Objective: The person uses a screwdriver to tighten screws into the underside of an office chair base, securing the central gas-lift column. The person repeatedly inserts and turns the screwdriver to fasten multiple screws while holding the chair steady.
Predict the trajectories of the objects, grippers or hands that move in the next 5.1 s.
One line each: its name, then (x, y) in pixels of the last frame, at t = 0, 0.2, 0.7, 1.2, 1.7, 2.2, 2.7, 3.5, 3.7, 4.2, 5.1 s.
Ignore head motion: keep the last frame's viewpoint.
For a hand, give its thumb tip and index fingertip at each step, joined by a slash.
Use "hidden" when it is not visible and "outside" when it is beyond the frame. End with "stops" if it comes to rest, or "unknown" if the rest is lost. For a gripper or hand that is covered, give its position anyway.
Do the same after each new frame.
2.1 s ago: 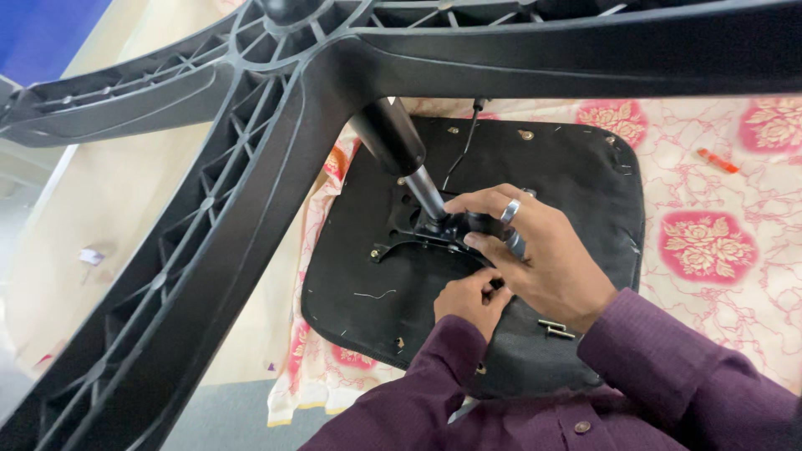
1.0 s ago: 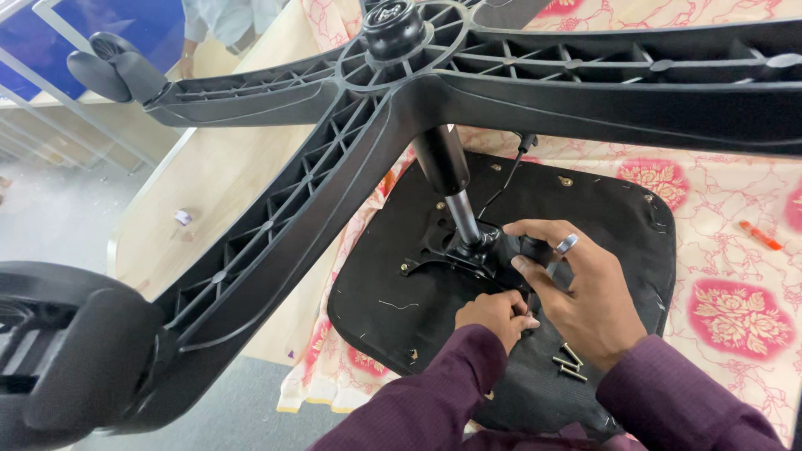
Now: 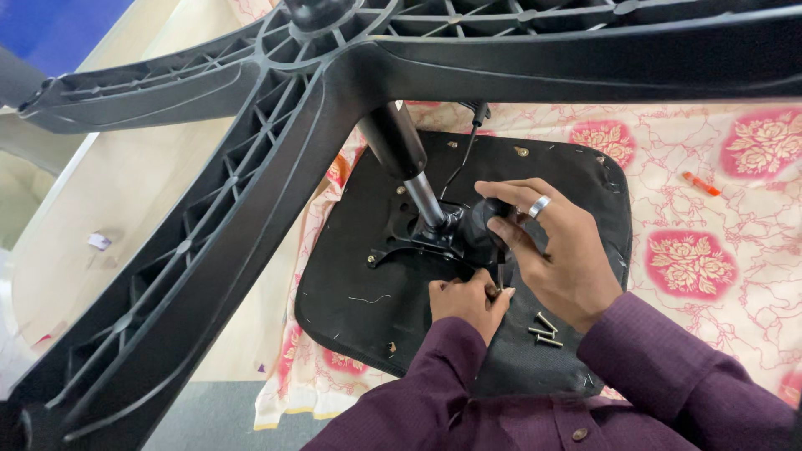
right hand: (493, 226)/(479, 187) (487, 228)/(479, 191) (477, 237)/(472, 195) (491, 220)/(478, 188) (489, 231)/(473, 196) (493, 229)/(477, 197) (482, 234)/(477, 198) (491, 229)/(475, 200) (474, 241)/(472, 205) (477, 235)/(471, 200) (492, 233)/(485, 196)

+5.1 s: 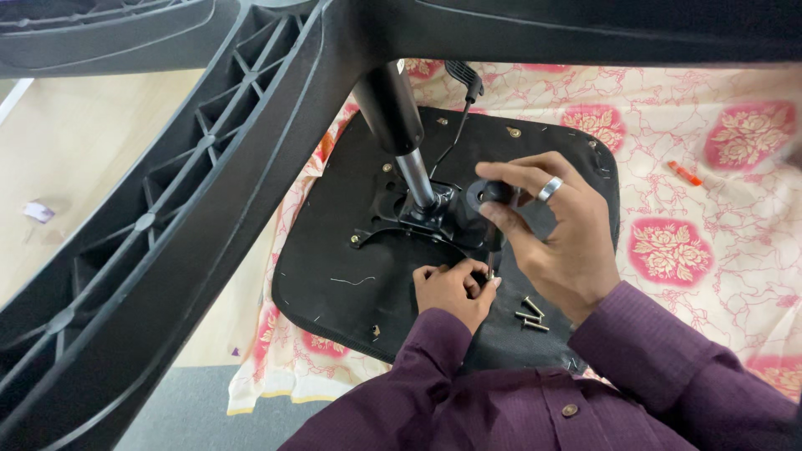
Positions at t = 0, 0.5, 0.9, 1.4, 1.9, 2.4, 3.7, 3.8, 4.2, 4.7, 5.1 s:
right hand: (487, 212)/(482, 171) (480, 216)/(475, 176) (481, 213)/(478, 179) (489, 211)/(477, 174) (481, 213)/(474, 172) (488, 212)/(469, 180) (488, 213)/(470, 170) (484, 212)/(471, 171) (477, 215)/(478, 184) (463, 222)/(468, 188) (467, 224)/(471, 190)

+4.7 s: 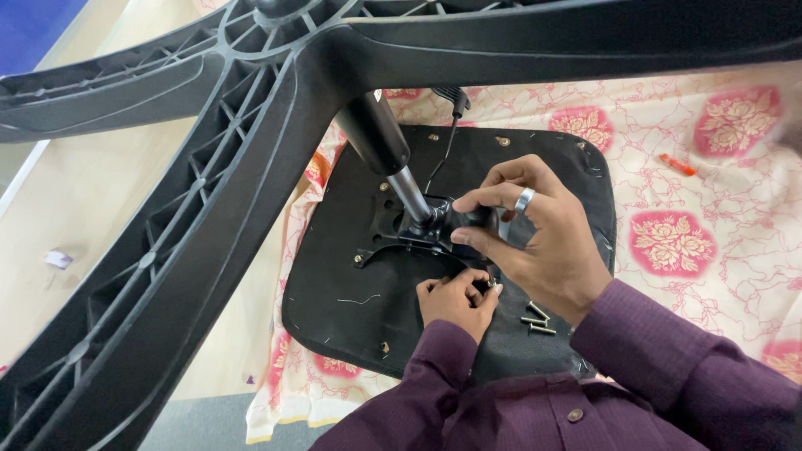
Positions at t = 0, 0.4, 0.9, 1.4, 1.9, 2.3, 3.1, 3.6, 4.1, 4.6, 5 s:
black-handled screwdriver: (481, 223) (481, 223) (485, 221) (484, 220) (486, 215) (481, 218) (522, 210) (507, 215) (516, 207) stops
right hand: (456, 236)/(458, 202) (459, 238)/(460, 204) (462, 233)/(462, 200) (461, 235)/(465, 203) (468, 226)/(463, 200) (468, 235)/(458, 194) (508, 230)/(510, 181) (499, 228)/(492, 181) (503, 222)/(499, 174) stops

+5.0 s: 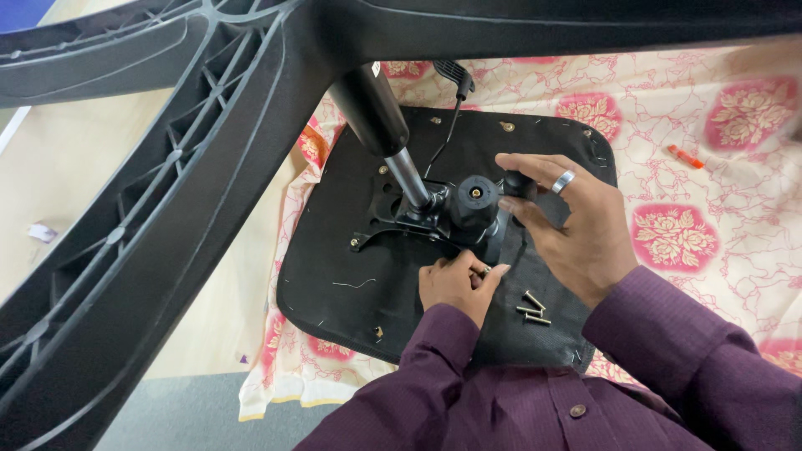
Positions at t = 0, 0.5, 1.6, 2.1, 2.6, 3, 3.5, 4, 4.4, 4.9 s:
left hand: (507, 271)/(484, 281) (497, 275)/(486, 279) (494, 274)/(487, 277) (494, 281)/(493, 272) (500, 279)/(496, 272) stops

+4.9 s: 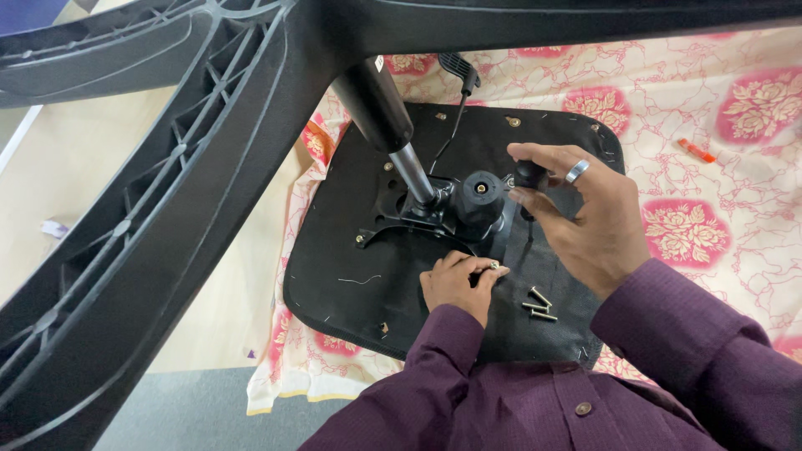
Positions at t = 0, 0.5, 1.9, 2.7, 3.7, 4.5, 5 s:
black-handled screwdriver: (529, 183) (532, 183) (577, 192) (579, 180) (548, 183) (579, 160) (571, 103)
silver screw: (496, 266) (496, 268) hidden (532, 261) stops
black star-shaped chair base: (257, 10) (257, 10) (257, 10) (257, 10) (284, 5) outside (294, 22)
left hand: (503, 270)/(495, 268) (502, 271)/(502, 265) (506, 270)/(514, 259) (500, 272)/(522, 243) (347, 37)/outside (329, 76)/(350, 61) (319, 103)/(358, 93)
right hand: (513, 200)/(514, 149) (516, 198)/(516, 146) (581, 173)/(586, 138) (590, 161)/(605, 124) (543, 188)/(544, 143) (577, 161)/(584, 107) (576, 108)/(593, 56)

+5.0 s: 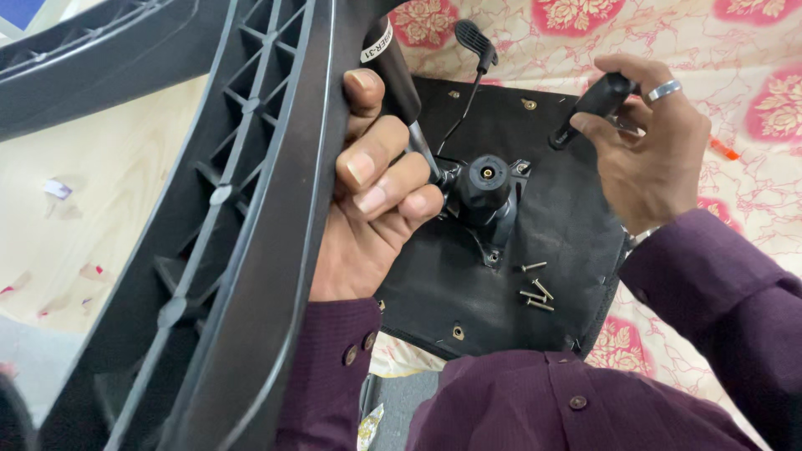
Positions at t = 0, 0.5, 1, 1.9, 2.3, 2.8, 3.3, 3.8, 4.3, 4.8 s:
black-handled screwdriver: (579, 121) (566, 122) (571, 121) (578, 126) (568, 120) (559, 121) (562, 123) (555, 124) (556, 120) (549, 125)
black star-shaped chair base: (288, 31) (286, 67) stops
left hand: (313, 129)/(356, 120) (466, 134)/(479, 140) (497, 165)/(508, 171) (576, 248)/(548, 199) (575, 259)/(550, 196) (581, 268)/(552, 199) (581, 270)/(553, 199) (580, 267)/(553, 198) (577, 270)/(551, 200) (573, 280)/(552, 198)
right hand: (584, 126)/(607, 75) (562, 109)/(587, 67) (570, 105)/(599, 71) (578, 103)/(604, 69) (576, 107)/(586, 46) (567, 107)/(579, 53) (569, 106)/(584, 60) (560, 111)/(572, 66) (558, 107)/(569, 59) (548, 103)/(553, 63)

